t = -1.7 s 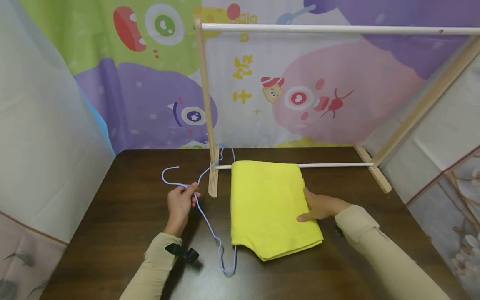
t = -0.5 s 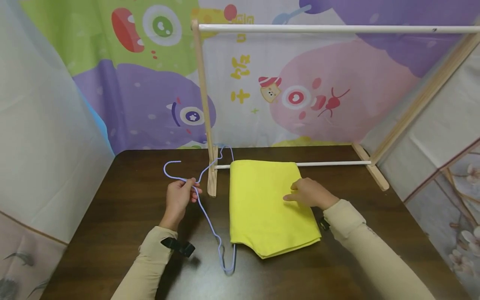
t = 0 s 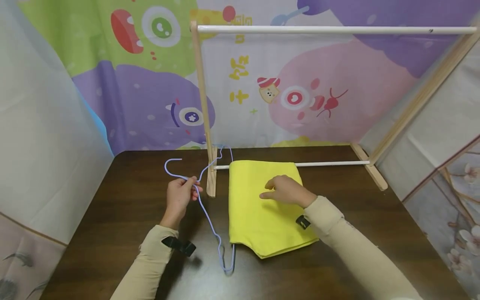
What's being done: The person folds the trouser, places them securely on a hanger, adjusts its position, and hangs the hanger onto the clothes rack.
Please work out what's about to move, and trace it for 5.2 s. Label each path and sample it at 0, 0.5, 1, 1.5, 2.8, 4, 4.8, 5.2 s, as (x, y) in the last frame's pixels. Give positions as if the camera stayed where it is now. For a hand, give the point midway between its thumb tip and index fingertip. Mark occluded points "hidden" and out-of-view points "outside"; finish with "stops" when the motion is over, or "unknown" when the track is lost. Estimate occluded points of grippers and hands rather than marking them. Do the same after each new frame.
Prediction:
lavender wire hanger: (198, 191) (200, 189) (202, 188) (202, 188) (205, 186) (209, 176) (215, 141) (225, 115)
folded yellow trousers: (269, 208) (269, 208) (269, 208) (269, 208) (269, 208) (271, 199) (255, 196) (255, 184)
left hand: (198, 179) (200, 177) (201, 176) (201, 175) (202, 178) (215, 154) (217, 123) (223, 105)
right hand: (259, 190) (234, 195) (214, 201) (205, 203) (204, 202) (207, 194) (213, 163) (222, 144)

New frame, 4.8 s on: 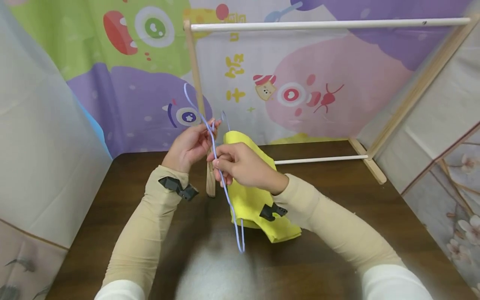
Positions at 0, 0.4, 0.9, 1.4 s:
lavender wire hanger: (212, 140) (221, 114) (243, 91) hidden
folded yellow trousers: (253, 193) (253, 182) (244, 171) hidden
left hand: (215, 122) (219, 104) (227, 88) unknown
right hand: (211, 163) (219, 143) (244, 122) unknown

